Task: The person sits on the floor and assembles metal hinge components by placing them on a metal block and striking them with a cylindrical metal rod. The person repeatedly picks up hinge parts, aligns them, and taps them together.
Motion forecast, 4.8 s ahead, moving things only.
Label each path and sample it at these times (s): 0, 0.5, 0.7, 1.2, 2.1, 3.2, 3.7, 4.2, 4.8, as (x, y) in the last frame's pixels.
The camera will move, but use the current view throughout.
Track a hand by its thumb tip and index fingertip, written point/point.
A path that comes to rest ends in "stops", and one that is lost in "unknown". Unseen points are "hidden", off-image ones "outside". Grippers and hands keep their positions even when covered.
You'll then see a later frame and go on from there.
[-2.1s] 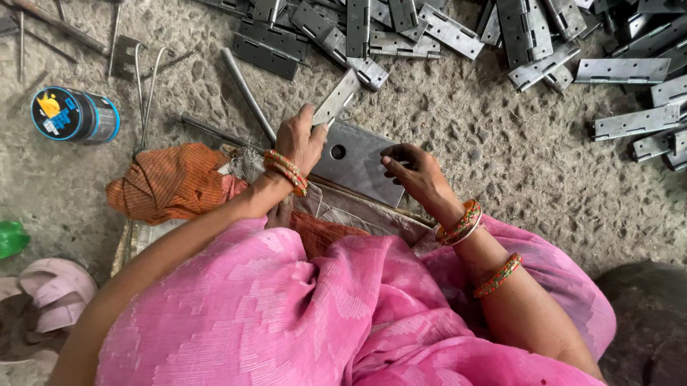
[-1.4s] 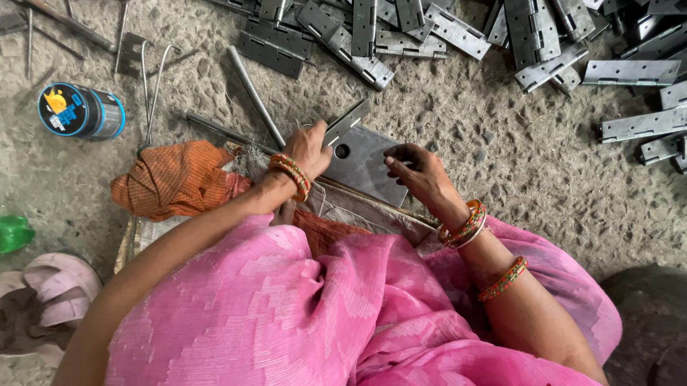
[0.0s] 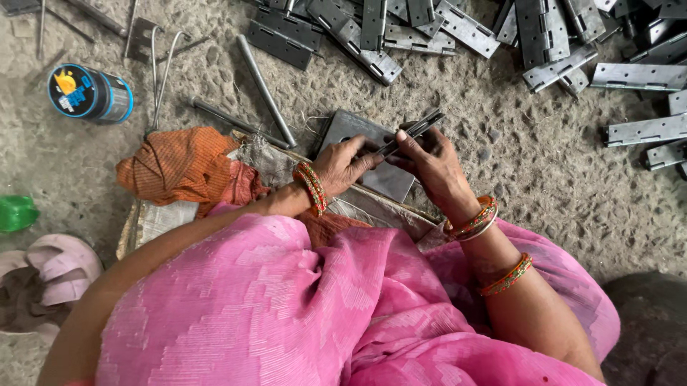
steel bolt-headed rod: (242, 123) (242, 123) (242, 123) (251, 117) (243, 124) (329, 29) (390, 130) (399, 137) (356, 130)
rectangular metal block with a hole: (367, 155) (367, 155) (367, 155) (367, 155) (367, 155) (367, 155) (367, 155) (367, 155) (413, 196)
steel butt hinge: (410, 134) (401, 126) (430, 128) (470, 154) (488, 192) (429, 151) (427, 161) (416, 156) (438, 158)
left hand: (383, 157)/(374, 149) (384, 144)/(375, 151) (335, 106)/(333, 107) (247, 117)/(245, 112) (236, 131)/(217, 129) (276, 90)/(280, 72) (353, 164)/(349, 161) (351, 185)/(357, 175) (344, 190)/(318, 177)
right hand: (405, 135)/(403, 133) (403, 122)/(399, 130) (423, 114)/(426, 125) (452, 161)/(487, 137) (466, 207)/(503, 181) (443, 155)/(442, 139) (449, 171)/(447, 147) (452, 170)/(450, 146) (468, 242)/(515, 207)

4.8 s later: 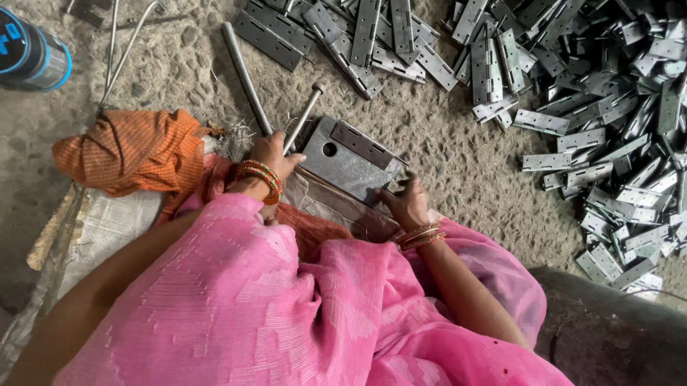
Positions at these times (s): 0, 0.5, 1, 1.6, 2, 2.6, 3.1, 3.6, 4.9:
steel bolt-headed rod: (299, 122) (303, 122) (292, 117) (257, 143) (260, 142) (249, 143) (247, 141) (249, 142) (374, 114)
rectangular metal block with a hole: (349, 161) (350, 150) (354, 137) stops
steel butt hinge: (362, 145) (362, 145) (379, 108) (385, 105) (412, 115) (444, 147) (432, 142) (423, 146) (367, 139)
left hand: (302, 158)/(283, 148) (307, 167)/(289, 145) (297, 147)/(277, 145) (265, 168)/(258, 166) (266, 170)/(253, 171) (255, 170)/(244, 169) (253, 166)/(240, 164) (256, 166)/(244, 163) (360, 132)/(351, 124)
right hand: (377, 194)/(403, 174) (371, 185)/(382, 174) (405, 125)/(414, 114) (410, 104)/(405, 101) (436, 116)/(436, 115) (442, 155)/(458, 154) (418, 162)/(442, 149) (418, 151)/(430, 149) (378, 163)/(383, 159)

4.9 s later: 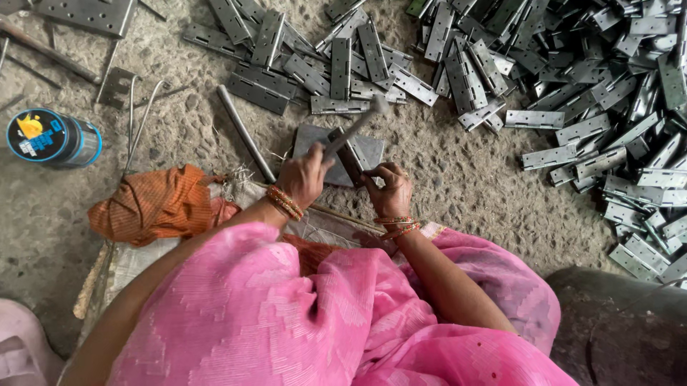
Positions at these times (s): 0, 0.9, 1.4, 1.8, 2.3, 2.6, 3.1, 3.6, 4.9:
steel bolt-headed rod: (346, 134) (323, 174) (336, 180) (314, 172) (323, 176) (330, 184) (302, 181) (266, 37) (371, 127)
steel butt hinge: (348, 158) (366, 164) (370, 162) (373, 162) (378, 160) (379, 159) (377, 159) (367, 135) (373, 137)
left hand: (334, 152)/(327, 146) (305, 186)/(297, 189) (319, 188)/(309, 193) (301, 183)/(295, 190) (306, 188)/(301, 191) (310, 196)/(306, 194) (281, 197)/(284, 199) (239, 94)/(239, 99) (345, 157)/(344, 137)
right hand: (363, 179)/(367, 174) (369, 180)/(384, 181) (376, 179)/(385, 182) (374, 166)/(392, 159) (382, 161)/(395, 160) (383, 162)/(394, 164) (378, 152)/(381, 154) (363, 135)/(366, 129) (370, 143)/(376, 135)

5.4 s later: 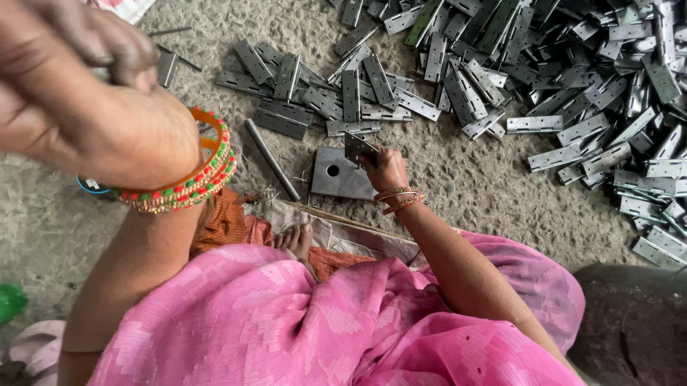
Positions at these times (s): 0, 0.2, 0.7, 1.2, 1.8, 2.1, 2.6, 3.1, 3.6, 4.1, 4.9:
steel bolt-headed rod: (360, 113) (363, 96) (184, 53) (353, 147) (363, 145) (312, 96) (354, 146) (323, 71) (329, 151) (365, 192) (306, 159)
steel butt hinge: (362, 151) (363, 152) (366, 155) (373, 160) (374, 162) (377, 157) (373, 163) (377, 157) (385, 161) (405, 183) (404, 188)
left hand: (118, 72)/(98, 38) (324, 152)/(322, 122) (209, 79)/(203, 54) (335, 171)/(334, 156) (340, 169)/(342, 147) (303, 126)/(298, 111) (336, 171)/(335, 154) (315, 143)/(305, 116) (320, 174)/(318, 169) (335, 198)/(332, 199) (292, 179)/(286, 179)
right hand: (361, 158)/(371, 158) (361, 158)/(365, 154) (366, 161)/(377, 165) (372, 165)/(378, 165) (374, 164)/(380, 162) (380, 163)/(379, 158) (375, 165)/(376, 159) (383, 162)/(383, 159) (390, 163)/(394, 158) (413, 180)/(419, 179) (414, 181)/(419, 178)

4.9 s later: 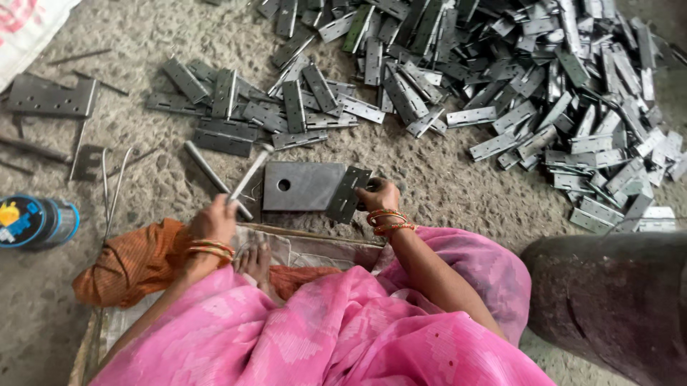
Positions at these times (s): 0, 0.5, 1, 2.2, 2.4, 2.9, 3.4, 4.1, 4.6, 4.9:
steel bolt-headed rod: (247, 177) (161, 166) (179, 159) stops
steel butt hinge: (350, 194) (660, 199) hidden hidden hidden hidden hidden hidden hidden hidden
dark steel butt hinge: (222, 144) (222, 144) (222, 144) (217, 134) (215, 146) (233, 146) (232, 101) (298, 135) (319, 173) (345, 173)
left hand: (233, 201)/(228, 201) (185, 189)/(168, 188) (189, 171)/(177, 163) (245, 139)/(249, 134) (242, 149)/(245, 146) (221, 156)/(211, 148) (229, 124)/(227, 122) (291, 161)/(283, 155) (306, 196)/(299, 186) (337, 194)/(321, 189)
right hand: (357, 186)/(363, 182) (673, 217)/(680, 219) unknown

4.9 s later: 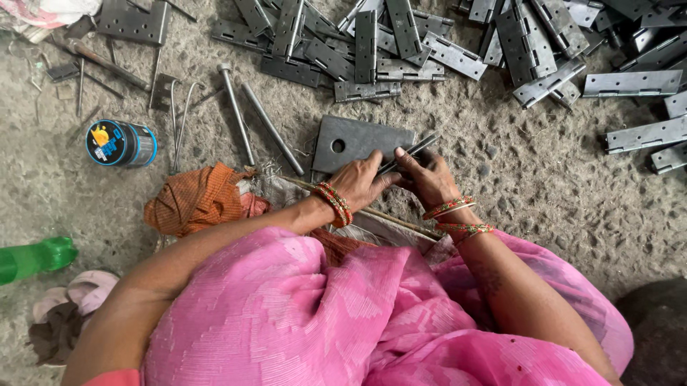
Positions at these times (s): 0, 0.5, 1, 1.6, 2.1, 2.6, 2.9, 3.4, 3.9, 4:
steel bolt-headed rod: (237, 115) (237, 115) (237, 115) (235, 109) (218, 97) (543, 63) (392, 119) (338, 134) (256, 92) (383, 135)
dark steel butt hinge: (408, 154) (414, 148) (422, 152) (428, 158) (415, 157) (425, 157) (402, 156) (421, 141) (393, 144) (400, 139)
left hand: (393, 177)/(377, 167) (392, 161)/(378, 164) (373, 151)/(362, 156) (254, 140)/(235, 126) (223, 103)/(233, 121) (446, 105)/(436, 90) (363, 135)/(354, 133) (323, 153)/(314, 154) (334, 118)/(335, 111) (353, 147)/(345, 143)
right hand: (402, 151)/(398, 156) (406, 154)/(401, 143) (414, 149)/(416, 155) (416, 163)/(438, 157) (412, 165)/(428, 152) (412, 167)/(420, 158) (400, 171)/(411, 159) (419, 158)/(428, 143) (403, 165)/(411, 155) (403, 165)/(412, 155)

